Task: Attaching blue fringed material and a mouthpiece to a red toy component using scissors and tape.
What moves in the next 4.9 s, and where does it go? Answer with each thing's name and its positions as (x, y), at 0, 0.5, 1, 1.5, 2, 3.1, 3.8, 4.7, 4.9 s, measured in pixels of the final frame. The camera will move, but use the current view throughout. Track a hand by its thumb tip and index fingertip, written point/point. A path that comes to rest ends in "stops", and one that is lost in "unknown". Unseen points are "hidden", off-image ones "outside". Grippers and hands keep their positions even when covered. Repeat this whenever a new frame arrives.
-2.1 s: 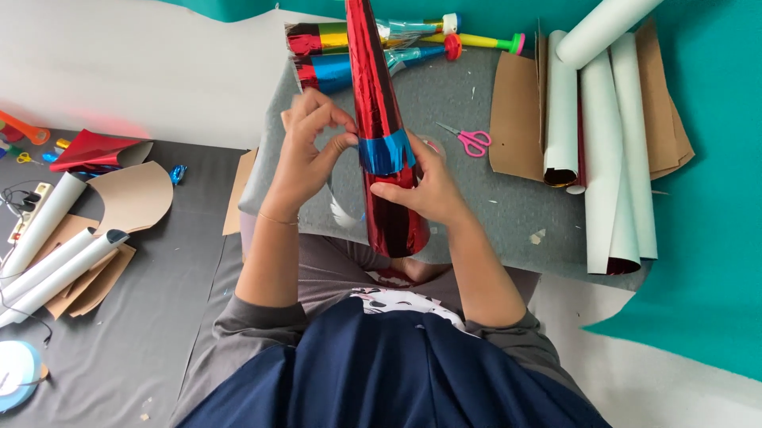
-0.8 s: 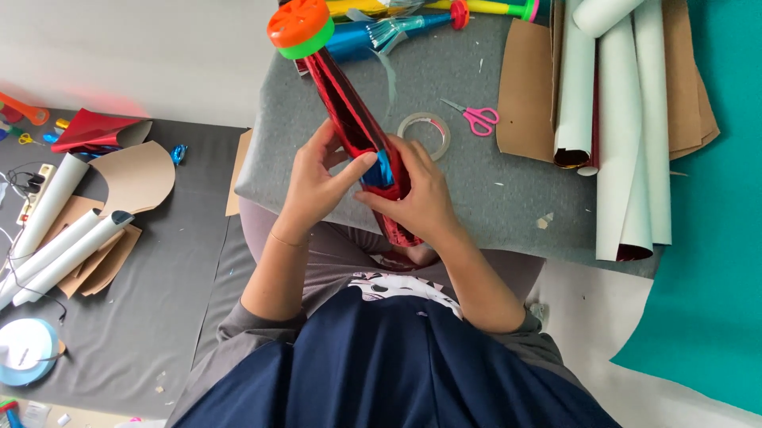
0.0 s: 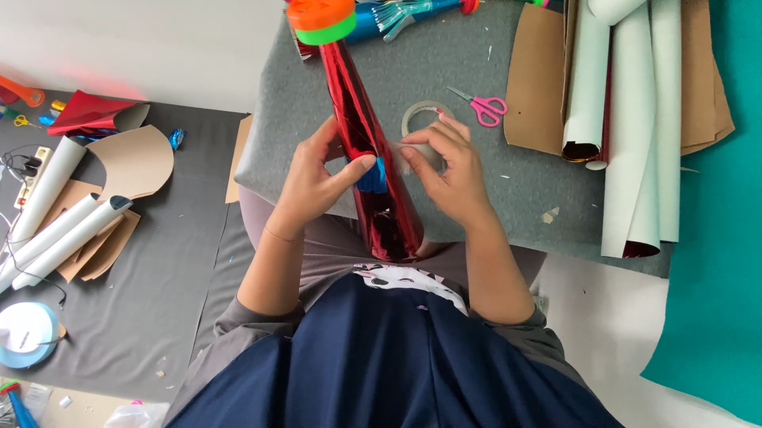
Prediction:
red foil toy horn with orange and green mouthpiece: (358, 128) (360, 123) (369, 124) (388, 100) (369, 89) stops
blue fringed foil strip: (374, 174) (381, 174) (390, 163) (386, 145) (389, 127) (371, 125) (367, 115) (349, 123) (348, 114)
left hand: (376, 161)/(366, 130) (385, 161)/(362, 128) (401, 145)/(367, 116) (409, 120)/(380, 83) (389, 102)/(368, 76) (371, 115)/(335, 48) (374, 112)/(351, 64) (356, 100)/(334, 94) (351, 90)/(327, 87)
right hand: (401, 149)/(401, 147) (396, 153)/(402, 155) (405, 149)/(403, 143) (415, 139)/(413, 131) (418, 132)/(414, 132) (400, 182)/(402, 173) (392, 111)/(389, 82) (356, 107)/(356, 67) (360, 96)/(358, 65)

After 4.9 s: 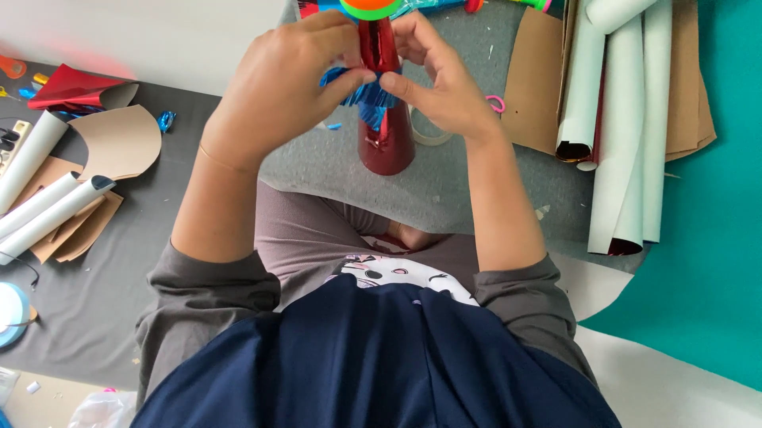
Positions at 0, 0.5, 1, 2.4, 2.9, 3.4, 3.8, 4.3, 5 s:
red foil toy horn with orange and green mouthpiece: (382, 71) (391, 71) (395, 73) (399, 74) (399, 74) (398, 75) (398, 78) (399, 76) (405, 87)
blue fringed foil strip: (363, 97) (364, 83) (376, 86) (389, 99) (391, 99) (395, 93) (394, 91) (397, 90) (406, 115)
left hand: (367, 74)/(344, 69) (364, 58)/(353, 61) (360, 50)/(357, 52) (407, 58)/(397, 32) (414, 58)/(396, 38) (410, 65)/(398, 39) (409, 62)/(401, 37) (410, 61)/(399, 38) (409, 105)/(422, 56)
right hand: (379, 78)/(377, 49) (381, 80)/(382, 46) (388, 79)/(379, 26) (388, 74)/(428, 34) (389, 80)/(410, 30) (429, 45)/(395, 28) (412, 50)/(411, 47) (423, 48)/(419, 31) (426, 74)/(409, 65)

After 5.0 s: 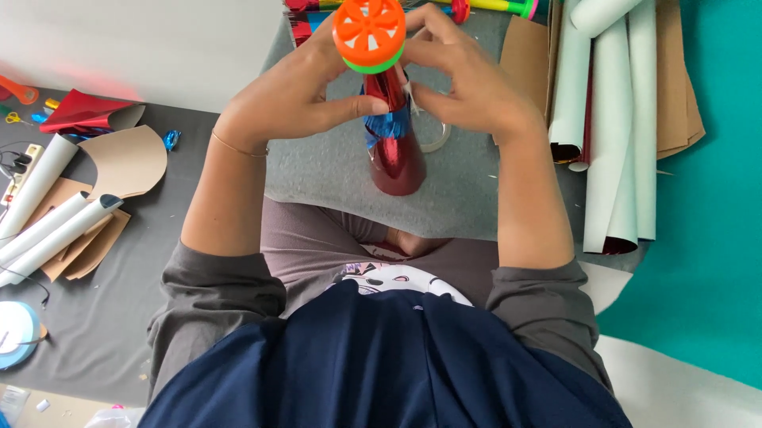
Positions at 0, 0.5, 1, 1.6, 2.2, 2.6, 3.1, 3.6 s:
red foil toy horn with orange and green mouthpiece: (386, 95) (389, 89) (386, 85) (395, 82) (389, 96) (391, 96) (386, 92) (380, 102)
blue fringed foil strip: (388, 121) (393, 99) (401, 80) (412, 77) (399, 91) (400, 96) (396, 92) (387, 111)
left hand: (388, 111)/(400, 64) (393, 77)/(383, 54) (388, 55)/(382, 58) (388, 53)/(395, 9) (400, 54)/(397, 9) (401, 43)/outside (382, 38)/outside (403, 46)/(391, 3)
right hand: (407, 82)/(389, 74) (447, 48)/(456, 58) (438, 52)/(446, 61) (422, 61)/(435, 78) (424, 65)/(436, 73) (418, 53)/(428, 64) (410, 65)/(414, 73) (403, 71)/(412, 80)

